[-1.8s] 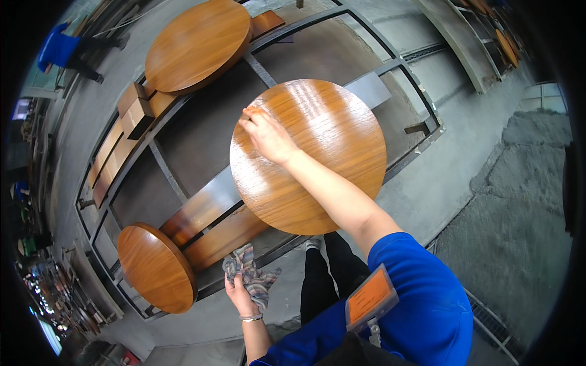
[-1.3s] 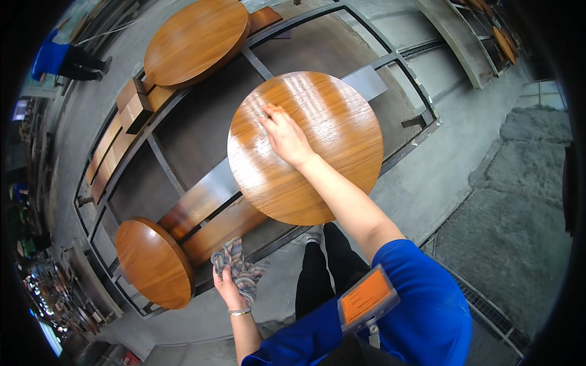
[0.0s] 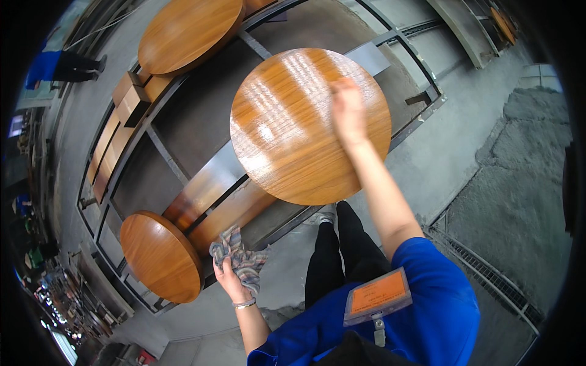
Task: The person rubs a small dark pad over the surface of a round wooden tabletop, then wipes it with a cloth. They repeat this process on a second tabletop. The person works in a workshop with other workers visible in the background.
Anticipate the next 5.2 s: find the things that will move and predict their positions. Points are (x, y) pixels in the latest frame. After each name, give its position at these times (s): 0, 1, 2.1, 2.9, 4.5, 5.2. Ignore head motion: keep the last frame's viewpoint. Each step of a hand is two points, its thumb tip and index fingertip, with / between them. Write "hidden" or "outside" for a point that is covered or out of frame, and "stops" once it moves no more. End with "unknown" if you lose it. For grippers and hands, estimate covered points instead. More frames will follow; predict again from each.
grey striped cloth: (238, 258) (239, 242) (238, 239) (239, 235) (251, 242) (253, 243)
small dark sanding pad: hidden hidden hidden hidden (363, 72) (328, 58)
left hand: (226, 255)/(219, 246) (226, 243)/(219, 233) (224, 238)/(217, 229) (225, 237)/(216, 229) (236, 245)/(222, 238) (238, 250)/(227, 244)
right hand: (333, 97)/(330, 89) (238, 165)/(231, 152) (329, 156)/(325, 145) (302, 214)/(290, 198) (355, 95)/(351, 75) (316, 81)/(310, 68)

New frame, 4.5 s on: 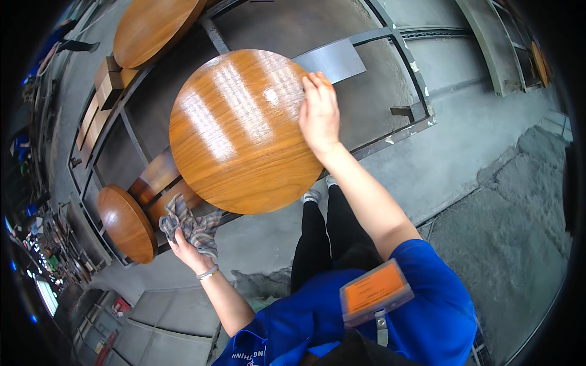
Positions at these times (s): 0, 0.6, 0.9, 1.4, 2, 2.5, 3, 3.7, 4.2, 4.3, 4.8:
grey striped cloth: (190, 225) (192, 227) (178, 221) (168, 229) (165, 223) (169, 161) (215, 98) (245, 85) (205, 118) (263, 98) (219, 146)
small dark sanding pad: (317, 78) (286, 56) (195, 76) (195, 74) hidden hidden (423, 177) (441, 149) (450, 147) (450, 145) (456, 137)
left hand: (175, 227)/(168, 217) (178, 231)/(171, 223) (167, 225)/(162, 217) (156, 232)/(152, 224) (154, 223)/(151, 215) (161, 156)/(156, 148) (240, 73)/(225, 61) (267, 75)/(252, 58) (226, 114)/(207, 100) (283, 104)/(273, 79) (239, 147)/(219, 131)
right hand: (303, 103)/(298, 81) (268, 81)/(264, 67) (204, 89)/(195, 80) (204, 83)/(197, 75) (238, 144)/(229, 132) (326, 149)/(323, 135) (427, 170)/(430, 160) (443, 141)/(445, 132) (452, 140)/(453, 131) (452, 138)/(454, 130) (456, 130)/(458, 122)

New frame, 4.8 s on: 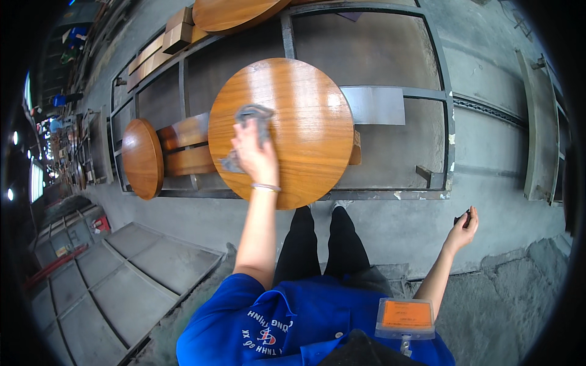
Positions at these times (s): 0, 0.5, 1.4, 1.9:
grey striped cloth: (248, 133) (236, 139) (233, 165) (328, 167)
small dark sanding pad: (462, 220) (468, 209) (479, 207) (484, 204)
left hand: (265, 141)/(254, 120) (242, 150)/(236, 130) (240, 179)/(233, 158) (313, 178)/(318, 151)
right hand: (466, 213)/(471, 206) (472, 204)/(477, 197) (482, 201)/(486, 193) (489, 198)/(493, 190)

